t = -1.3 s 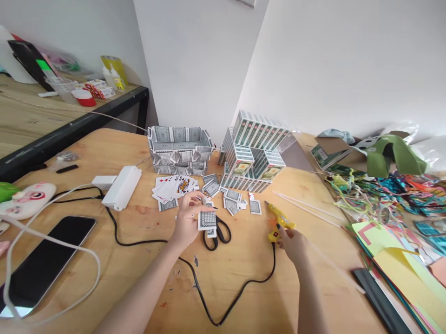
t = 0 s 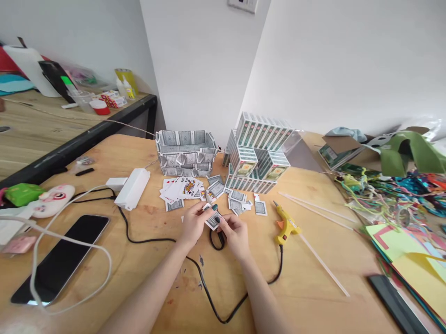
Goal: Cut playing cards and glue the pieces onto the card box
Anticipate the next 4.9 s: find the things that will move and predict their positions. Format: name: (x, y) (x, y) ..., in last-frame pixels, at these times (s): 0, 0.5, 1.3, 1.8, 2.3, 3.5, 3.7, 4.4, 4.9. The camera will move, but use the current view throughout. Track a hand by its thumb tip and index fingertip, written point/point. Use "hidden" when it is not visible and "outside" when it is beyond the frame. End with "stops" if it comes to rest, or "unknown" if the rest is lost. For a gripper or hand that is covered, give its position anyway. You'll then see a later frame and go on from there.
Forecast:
cut playing card piece: (213, 219) (220, 216) (223, 218) (220, 220) (219, 220) (217, 217) (219, 216) stops
right hand: (220, 219)/(219, 224) (226, 215)/(228, 214) (230, 212)/(230, 221) (227, 212)/(227, 225) (226, 211)/(224, 221) (225, 209)/(226, 224) (229, 208)/(228, 221) (275, 227)/(275, 223) (280, 246)/(282, 237)

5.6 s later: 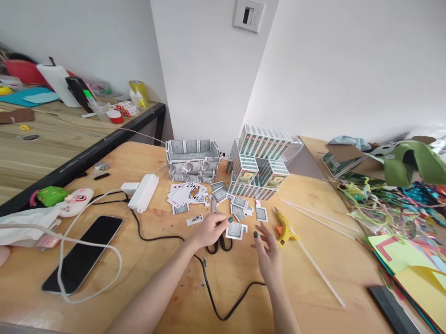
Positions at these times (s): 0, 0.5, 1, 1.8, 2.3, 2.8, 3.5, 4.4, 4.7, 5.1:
cut playing card piece: (235, 230) (232, 233) (213, 250) hidden hidden (228, 244) (228, 243) (236, 244) (226, 234) (211, 226)
open box made of playing cards: (192, 158) (194, 160) (191, 163) (201, 203) (207, 209) (203, 213) (207, 213) (212, 214) (214, 210) (215, 210)
black-handled scissors: (220, 240) (220, 240) (220, 240) (245, 244) (260, 246) stops
left hand: (229, 221)/(220, 232) (203, 174)/(204, 161) (192, 177)/(195, 175) (197, 219)/(207, 213) (205, 234)/(213, 228) (195, 244)/(208, 233) (192, 246)/(204, 238) (193, 231)/(201, 227) (198, 228)/(202, 228) (201, 232)/(207, 209)
right hand: (258, 237)/(258, 227) (239, 231)/(238, 235) (221, 248)/(218, 253) unknown

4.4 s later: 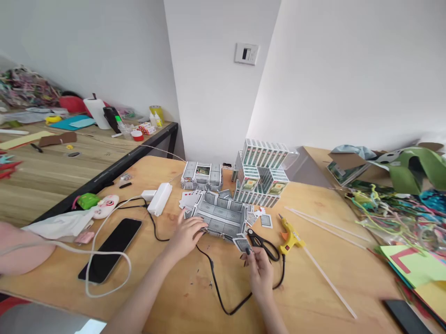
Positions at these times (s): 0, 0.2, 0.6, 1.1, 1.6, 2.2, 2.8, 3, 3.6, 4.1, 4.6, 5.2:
cut playing card piece: (242, 244) (232, 234) (219, 226) (220, 227) (222, 231) (222, 231) (229, 230) stops
left hand: (203, 231)/(210, 228) (207, 229)/(211, 229) (210, 232)/(215, 211) (210, 227)/(215, 225) (210, 227)/(218, 230) (210, 227)/(217, 229) (218, 230)/(223, 235) (217, 230)/(222, 236) (218, 231)/(223, 236) (218, 233)/(222, 237) (216, 235)/(221, 239) (214, 233)/(221, 237)
right hand: (251, 253)/(248, 255) (242, 239)/(239, 241) (229, 229)/(222, 226) (230, 234)/(226, 227) (236, 232)/(232, 234) stops

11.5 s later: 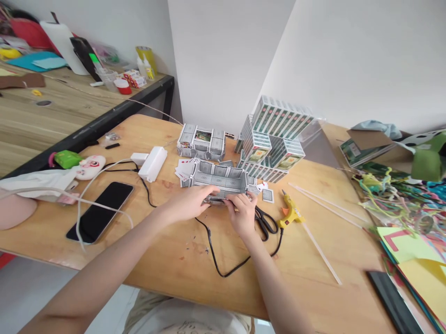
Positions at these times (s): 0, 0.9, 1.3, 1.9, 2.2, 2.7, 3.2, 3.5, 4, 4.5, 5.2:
cut playing card piece: (220, 199) (222, 200) (228, 201) (227, 200) (231, 200) stops
left hand: (209, 204)/(220, 193) (216, 202)/(224, 194) (219, 199)/(226, 199) (214, 196)/(223, 195) (219, 198)/(227, 200) (219, 198)/(225, 197) (219, 193)/(226, 191) (219, 194)/(226, 192) (220, 195)/(227, 194) (221, 196)/(228, 197) (224, 195)/(231, 194)
right hand: (227, 200)/(225, 202) (227, 200)/(226, 201) (236, 203)/(233, 205) (237, 202)/(232, 203) (239, 200)/(234, 202) (243, 200)/(239, 200) (242, 199)/(237, 198) (242, 199)/(236, 198) (241, 200)/(236, 199) (239, 201)/(234, 200) (240, 196)/(234, 199)

